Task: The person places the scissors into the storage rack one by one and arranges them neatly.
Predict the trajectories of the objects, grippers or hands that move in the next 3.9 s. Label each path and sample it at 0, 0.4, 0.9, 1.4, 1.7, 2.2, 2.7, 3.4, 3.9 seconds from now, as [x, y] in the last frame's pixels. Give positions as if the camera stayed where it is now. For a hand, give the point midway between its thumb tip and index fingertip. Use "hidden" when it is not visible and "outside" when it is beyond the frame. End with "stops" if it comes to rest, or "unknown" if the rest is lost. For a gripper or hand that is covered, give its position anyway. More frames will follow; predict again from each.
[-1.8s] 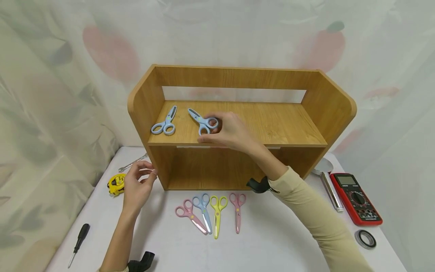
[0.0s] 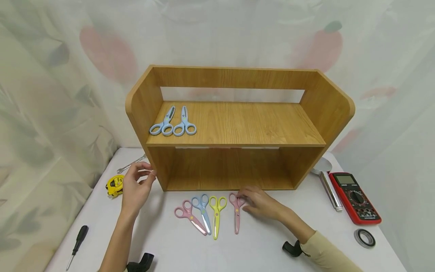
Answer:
pink scissors: [237, 211] [242, 217] [246, 227] [230, 147] [218, 125] [209, 122] stops
yellow scissors: [217, 215] [217, 215] [217, 215] [217, 215] [217, 215] [217, 215] [217, 215] [218, 215] [228, 224]
right hand: [235, 204] [242, 211] [251, 232] [230, 163] [212, 136] [203, 131] [218, 153] [216, 206] [230, 228]

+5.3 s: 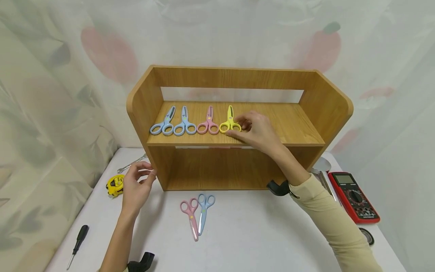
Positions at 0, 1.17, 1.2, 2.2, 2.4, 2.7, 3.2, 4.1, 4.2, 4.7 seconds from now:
light blue scissors: [204, 212] [204, 211] [204, 211] [211, 216] [213, 217] [222, 224] [237, 177] [250, 122] stops
right hand: [226, 129] [204, 202] [204, 203] [212, 214] [214, 219] [225, 230] [240, 191] [246, 130] [247, 130] [229, 161]

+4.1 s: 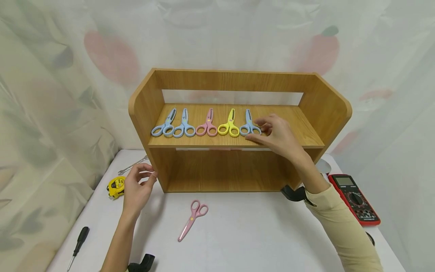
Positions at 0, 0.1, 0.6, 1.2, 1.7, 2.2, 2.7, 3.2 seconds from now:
pink scissors: [192, 218] [192, 218] [192, 218] [192, 219] [202, 221] [218, 206] [271, 125] [269, 124]
right hand: [246, 132] [247, 132] [229, 162] [192, 211] [202, 224] [218, 218] [263, 139] [263, 133]

